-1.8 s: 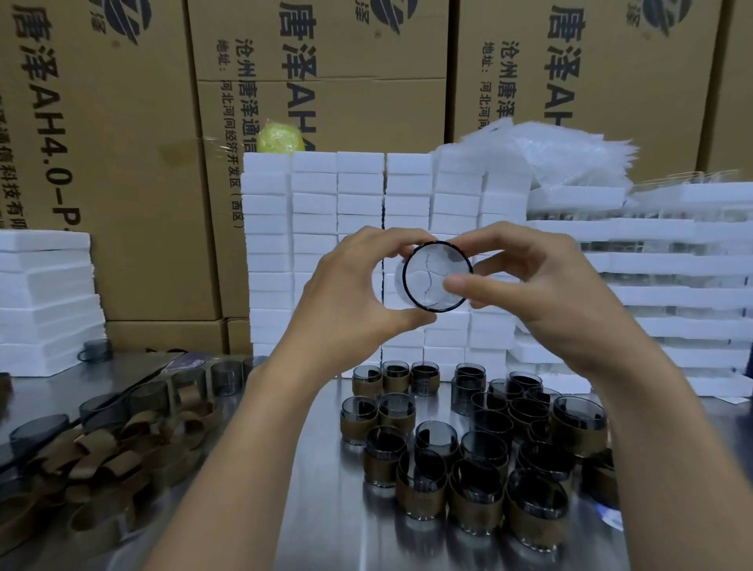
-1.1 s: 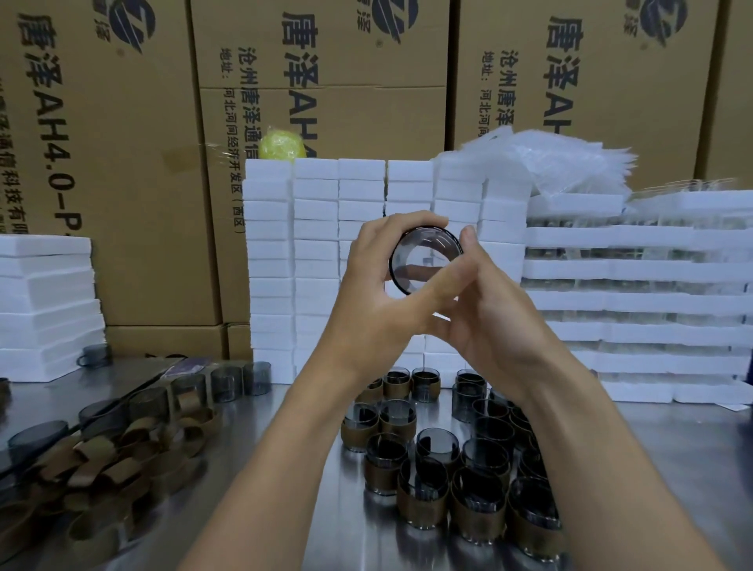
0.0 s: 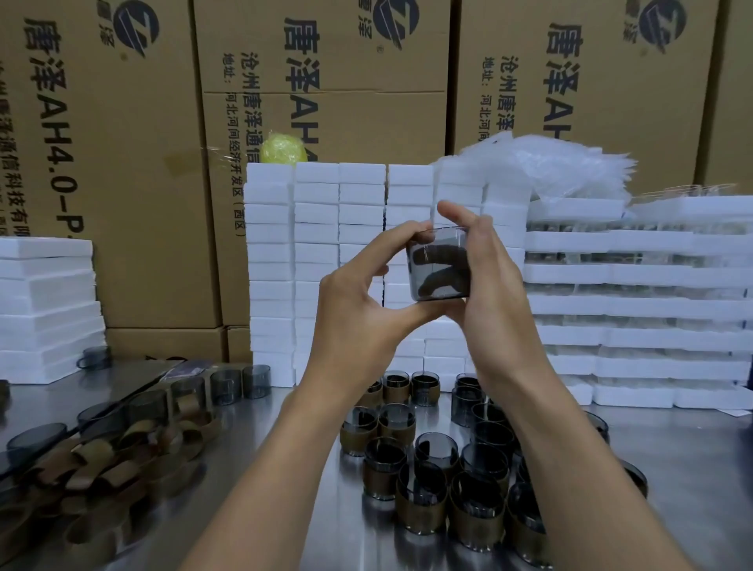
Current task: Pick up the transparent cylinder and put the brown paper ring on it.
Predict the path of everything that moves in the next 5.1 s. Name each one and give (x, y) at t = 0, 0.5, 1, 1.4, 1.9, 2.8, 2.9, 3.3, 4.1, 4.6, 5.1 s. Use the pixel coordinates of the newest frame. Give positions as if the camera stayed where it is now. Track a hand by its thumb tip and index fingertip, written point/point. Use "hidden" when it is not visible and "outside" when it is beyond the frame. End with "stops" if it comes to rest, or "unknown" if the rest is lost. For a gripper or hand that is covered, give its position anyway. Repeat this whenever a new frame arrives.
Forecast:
smoky transparent cylinder: (439, 265) (436, 257) (412, 276) (373, 445) (390, 564) (444, 461) (434, 469) (461, 486) (433, 512) (432, 547) (409, 455)
brown paper ring: hidden hidden hidden hidden hidden (381, 502) (390, 504) (424, 500) (420, 540) outside (413, 461)
left hand: (451, 297)/(424, 227) (445, 301)/(421, 220) (422, 314)/(421, 237) (246, 405)/(253, 379) (229, 443)/(224, 427) (398, 454)/(388, 429) (409, 460)/(398, 436) (415, 455)/(422, 451) (403, 437)/(432, 456) (419, 450)/(440, 474) (381, 428)/(409, 409)
right hand: (484, 216)/(438, 208) (419, 266)/(378, 266) (447, 236)/(373, 269) (341, 464)/(379, 422) outside/(392, 508) (404, 508)/(428, 421) (389, 535)/(413, 430) (394, 519)/(447, 441) (384, 529)/(417, 427) (407, 541)/(415, 433) (436, 479)/(448, 401)

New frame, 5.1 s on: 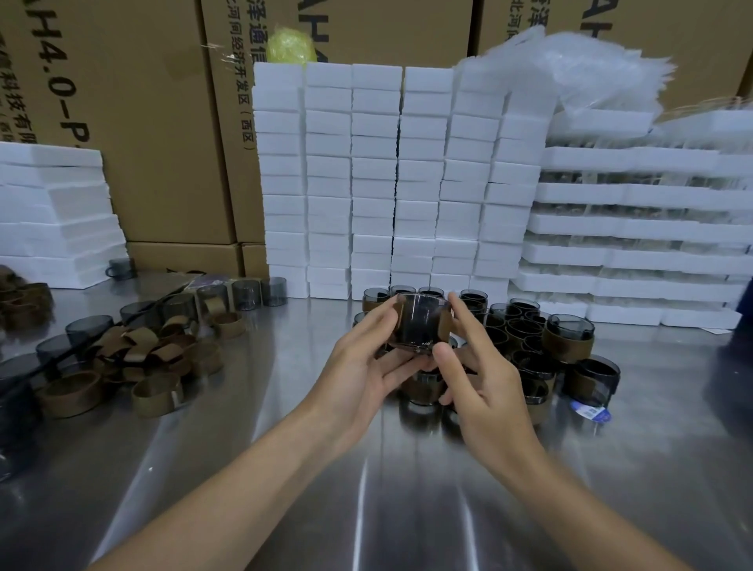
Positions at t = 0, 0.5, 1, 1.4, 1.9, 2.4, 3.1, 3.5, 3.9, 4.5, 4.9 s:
smoky transparent cylinder: (420, 321) (399, 331) (346, 358) (353, 356) stops
brown paper ring: (424, 325) (399, 340) (346, 368) (354, 363) stops
smoky transparent cylinder: hidden hidden hidden hidden (474, 296) (441, 233) (436, 215) (432, 187) (425, 236) (422, 326) (414, 321)
left hand: (394, 312)/(419, 300) (419, 342)/(406, 307) (366, 368)/(341, 343) (360, 341)/(335, 316) (355, 340)/(353, 318) (449, 263)/(435, 201) (451, 250)/(430, 185) (417, 175)/(475, 218) (416, 211)/(457, 255) (417, 288)/(458, 320) (375, 281)/(415, 300)
right hand: (440, 349)/(454, 291) (420, 364)/(430, 304) (513, 340)/(495, 331) (518, 335)/(503, 331) (491, 291)/(483, 289) (476, 263)/(458, 250) (440, 319)/(438, 317) (420, 352)/(427, 355) (465, 290)/(477, 250) (425, 330)/(429, 292) (415, 318)/(402, 297)

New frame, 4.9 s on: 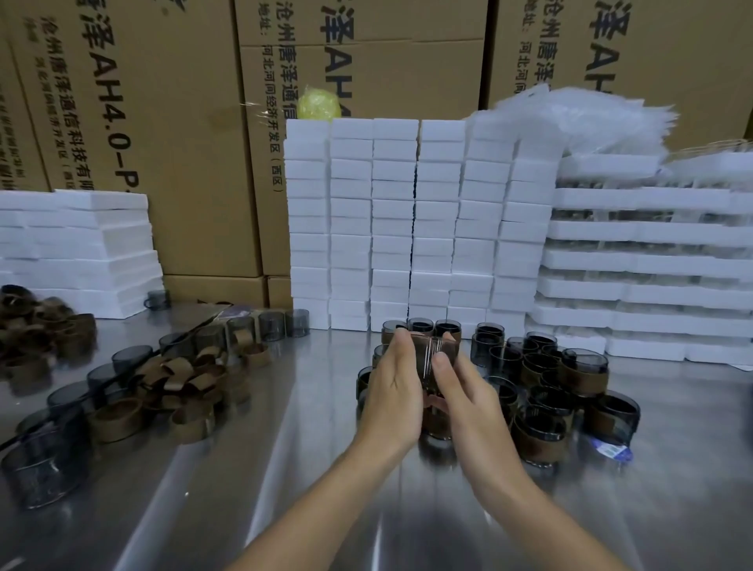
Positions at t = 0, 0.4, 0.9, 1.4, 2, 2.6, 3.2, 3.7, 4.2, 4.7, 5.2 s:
smoky transparent cylinder: (432, 357) (451, 372) (460, 367) (471, 364) (480, 343) (495, 357) (480, 368) (468, 376) (450, 379) (452, 359) (440, 363)
brown paper ring: hidden hidden (302, 376) (326, 392) (415, 351) (454, 356) (444, 364) (453, 383) (453, 393) (451, 365) (440, 362)
left hand: (396, 320)/(433, 336) (337, 341)/(336, 377) (310, 388)/(296, 365) (337, 396)/(328, 390) (429, 369)/(412, 325) (438, 343)/(450, 324) (428, 328)/(440, 349) (442, 335)/(449, 345) (437, 338)/(454, 341) (429, 331)/(472, 356) (421, 335)/(474, 367)
right hand: (433, 355)/(421, 334) (430, 376)/(445, 347) (440, 368)/(456, 346) (456, 355)/(483, 349) (459, 348)/(473, 319) (434, 372)/(482, 333) (427, 368)/(465, 344) (430, 377)/(454, 332) (429, 379)/(445, 318) (423, 375)/(456, 325) (412, 386)/(442, 342)

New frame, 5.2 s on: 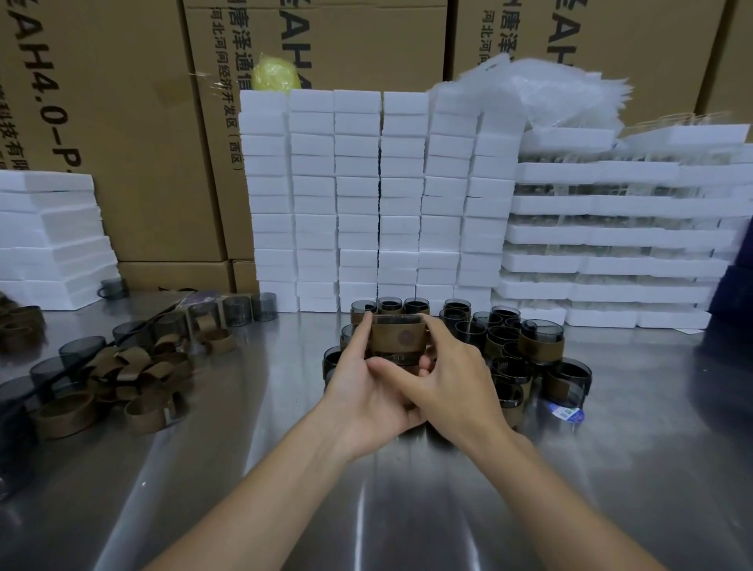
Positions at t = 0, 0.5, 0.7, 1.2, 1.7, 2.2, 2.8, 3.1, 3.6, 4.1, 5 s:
smoky transparent cylinder: (398, 338) (399, 338) (397, 340) (427, 272) (433, 323) (428, 340) stops
brown paper ring: (398, 337) (399, 336) (397, 340) (419, 275) (430, 330) (428, 346) stops
smoky transparent cylinder: hidden hidden hidden hidden hidden (472, 331) (444, 233) (393, 310) (395, 321) (387, 319) (392, 336)
left hand: (382, 312)/(434, 340) (381, 312)/(435, 340) (382, 315)/(434, 344) (309, 297)/(346, 317) (330, 351)/(326, 359) (320, 346)/(322, 357) (349, 330)/(359, 338) (373, 310)/(428, 332) (373, 306)/(428, 335) (364, 314)/(419, 331) (408, 316)/(394, 311)
right hand: (372, 362)/(403, 318) (375, 357)/(403, 324) (372, 360)/(404, 333) (422, 268)/(441, 256) (420, 330)/(445, 322) (462, 319)/(473, 322) (458, 239)/(455, 240) (400, 332)/(396, 328) (397, 353)/(391, 291) (373, 379)/(377, 321) (394, 366)/(407, 299)

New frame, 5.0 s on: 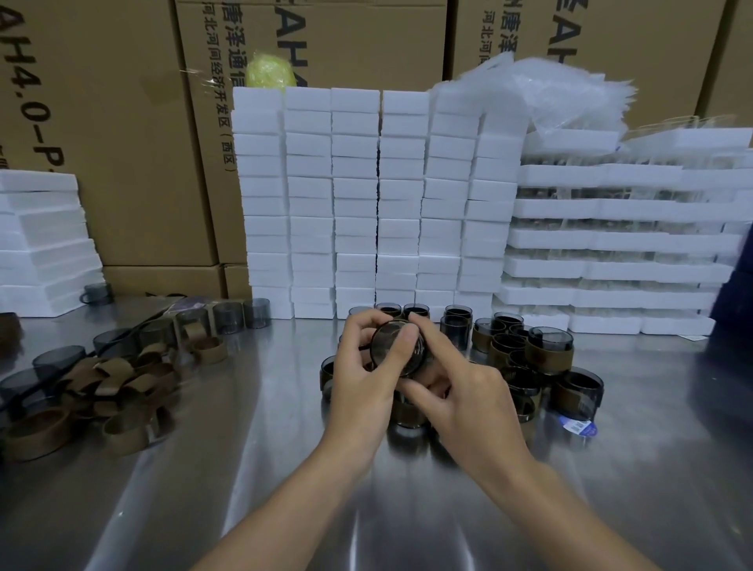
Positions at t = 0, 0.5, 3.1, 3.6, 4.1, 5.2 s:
smoky transparent cylinder: (398, 347) (415, 332) hidden (468, 353) (447, 360) (454, 339)
smoky transparent cylinder: (258, 313) (258, 313) hidden (364, 361) (252, 380) (251, 382)
left hand: (415, 325)/(399, 319) (423, 353)/(399, 307) unknown
right hand: (400, 380)/(413, 307) (413, 366)/(413, 294) unknown

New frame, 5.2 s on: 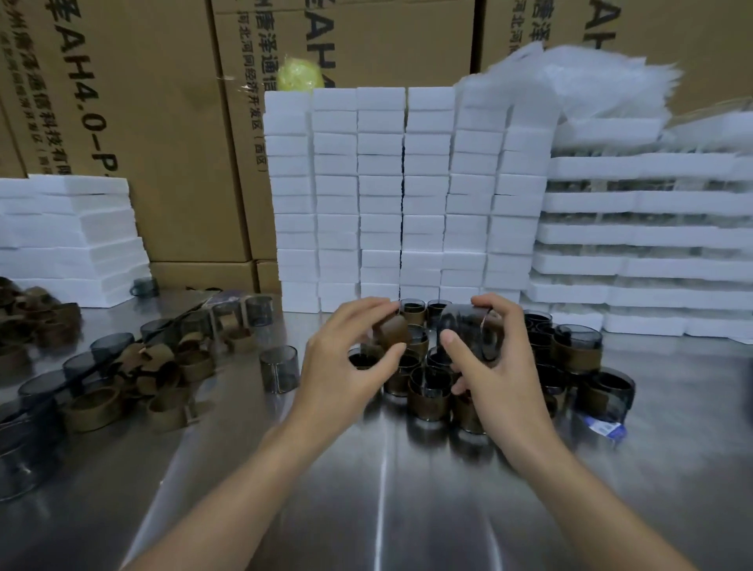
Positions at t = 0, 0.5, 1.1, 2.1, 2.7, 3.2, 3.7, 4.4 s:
smoky transparent cylinder: (471, 333) (466, 341) (466, 342) (435, 360) (428, 374) (427, 374) (499, 326) hidden
brown paper ring: (389, 331) (430, 351) (432, 347) (429, 374) (425, 381) (424, 380) hidden hidden
left hand: (398, 346)/(394, 302) (422, 373)/(426, 321) (410, 320)/(426, 329) (426, 327)/(439, 332) (417, 369)/(445, 396) (420, 365)/(453, 394) (321, 337)/(339, 338) (290, 326)/(307, 328)
right hand: (443, 332)/(472, 299) (414, 361)/(462, 310) (410, 360)/(460, 314) (403, 377)/(422, 322) (395, 390)/(413, 341) (395, 383)/(415, 368) (484, 341)/(493, 314) (484, 330)/(482, 324)

